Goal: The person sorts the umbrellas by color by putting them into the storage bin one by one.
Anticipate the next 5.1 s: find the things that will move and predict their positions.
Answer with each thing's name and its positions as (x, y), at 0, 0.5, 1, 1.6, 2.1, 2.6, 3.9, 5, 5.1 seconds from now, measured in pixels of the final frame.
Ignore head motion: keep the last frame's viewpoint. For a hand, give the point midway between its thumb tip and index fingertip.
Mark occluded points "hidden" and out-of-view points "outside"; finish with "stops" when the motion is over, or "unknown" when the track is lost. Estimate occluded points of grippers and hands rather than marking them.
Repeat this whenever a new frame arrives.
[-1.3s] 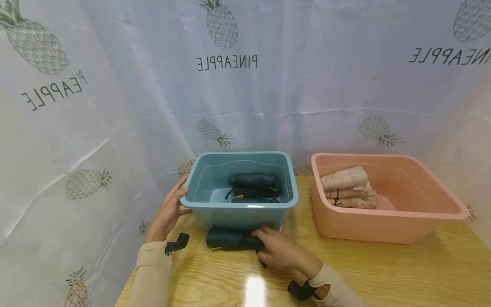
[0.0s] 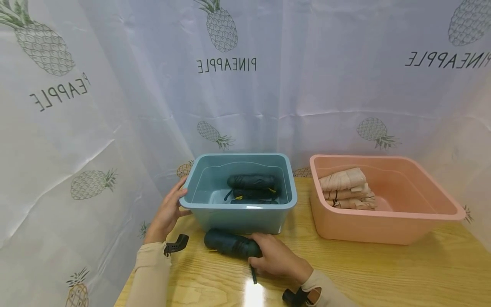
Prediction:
dark green folded umbrella: (233, 244) (234, 240) (236, 239) (239, 244) (237, 243) (241, 234) (251, 167) (246, 179) (245, 180)
right hand: (245, 253) (246, 243) (249, 238) (252, 242) (252, 243) (259, 231) (268, 156) (246, 168) (246, 170)

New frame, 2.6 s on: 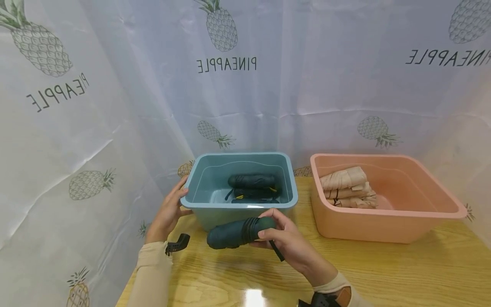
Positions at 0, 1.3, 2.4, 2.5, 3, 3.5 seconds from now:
dark green folded umbrella: (241, 232) (250, 165) (246, 178) (245, 178) (246, 185) (256, 189)
right hand: (258, 229) (267, 154) (246, 167) (246, 169) (250, 174) (260, 171)

